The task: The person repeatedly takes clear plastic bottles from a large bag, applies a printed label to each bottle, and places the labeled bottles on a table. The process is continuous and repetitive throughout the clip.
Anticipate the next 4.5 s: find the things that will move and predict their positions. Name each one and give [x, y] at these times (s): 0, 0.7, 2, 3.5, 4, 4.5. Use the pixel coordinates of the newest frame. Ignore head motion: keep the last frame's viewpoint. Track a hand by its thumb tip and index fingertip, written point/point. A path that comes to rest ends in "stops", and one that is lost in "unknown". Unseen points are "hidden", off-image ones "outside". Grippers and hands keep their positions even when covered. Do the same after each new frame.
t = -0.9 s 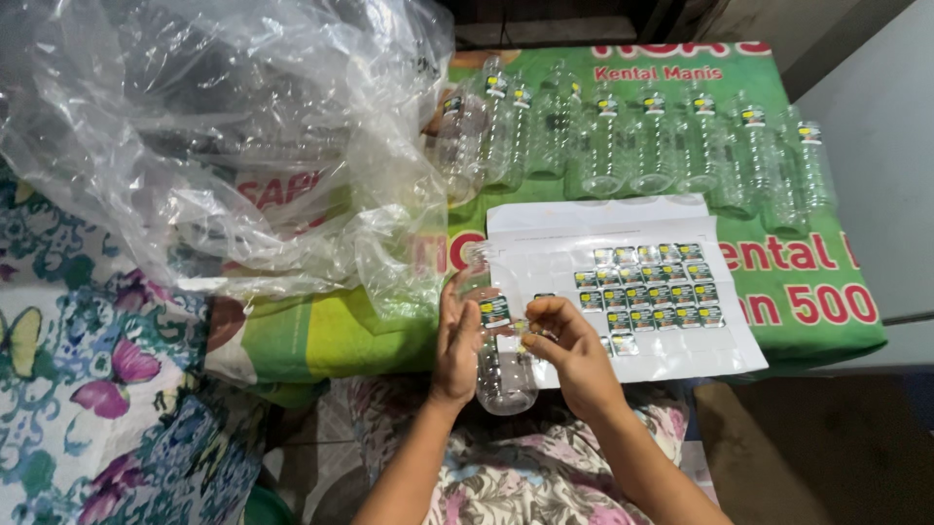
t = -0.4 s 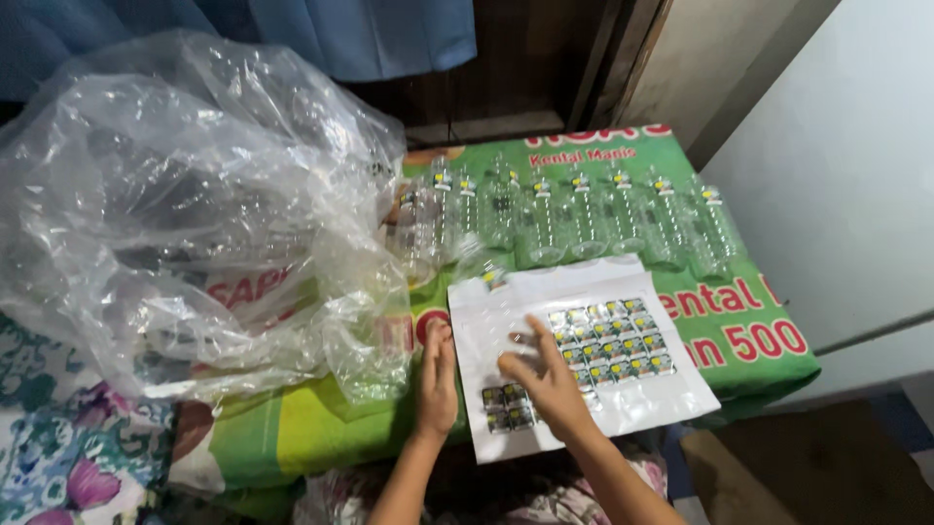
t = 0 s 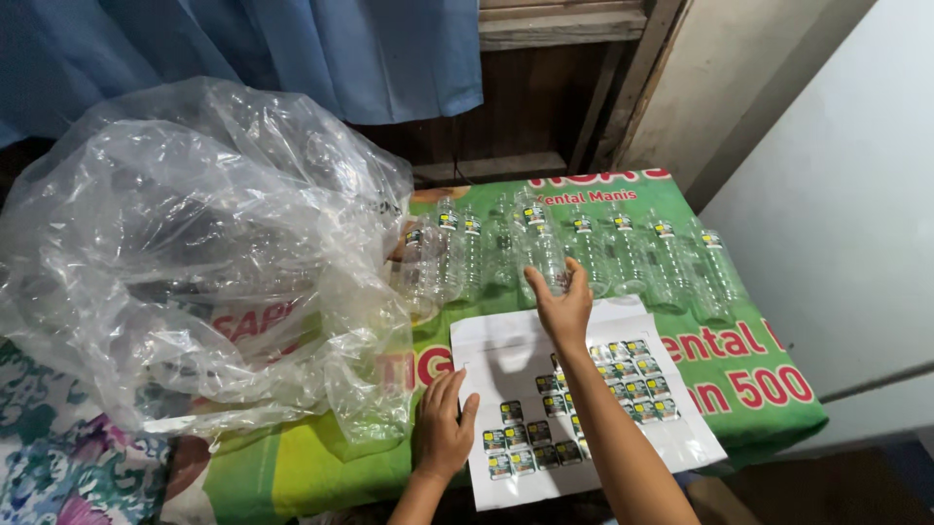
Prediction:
left hand: [476, 396]/[462, 371] [479, 396]/[466, 374] [339, 378]/[298, 361] [444, 421]/[391, 375] [443, 388]/[439, 369] [354, 329]/[284, 302]
right hand: [529, 273]/[568, 260] [525, 264]/[570, 256] [311, 287]/[321, 241] [504, 400]/[457, 415] [531, 438]/[525, 425] [545, 429]/[540, 420]

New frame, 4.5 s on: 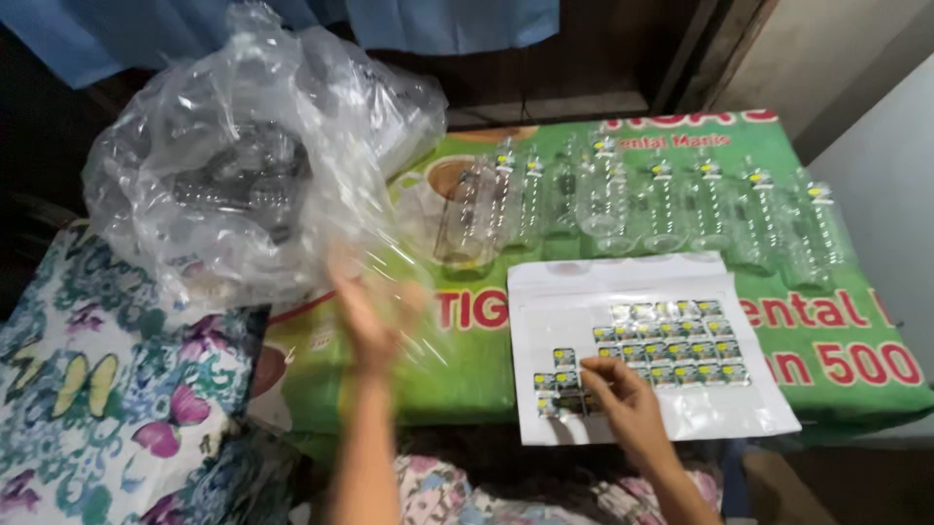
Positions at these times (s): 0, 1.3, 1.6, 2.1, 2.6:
large clear plastic bag: [263, 168] [246, 155] [245, 167] [283, 178] [243, 155]
left hand: [399, 254]/[330, 221] [317, 256]/[282, 256] [316, 249]/[282, 245] [261, 234]/[239, 231] [227, 233]/[234, 242]
right hand: [586, 369]/[582, 360] [294, 197]/[289, 152] [286, 199]/[284, 159] [277, 201]/[278, 202] [279, 111]/[264, 109]

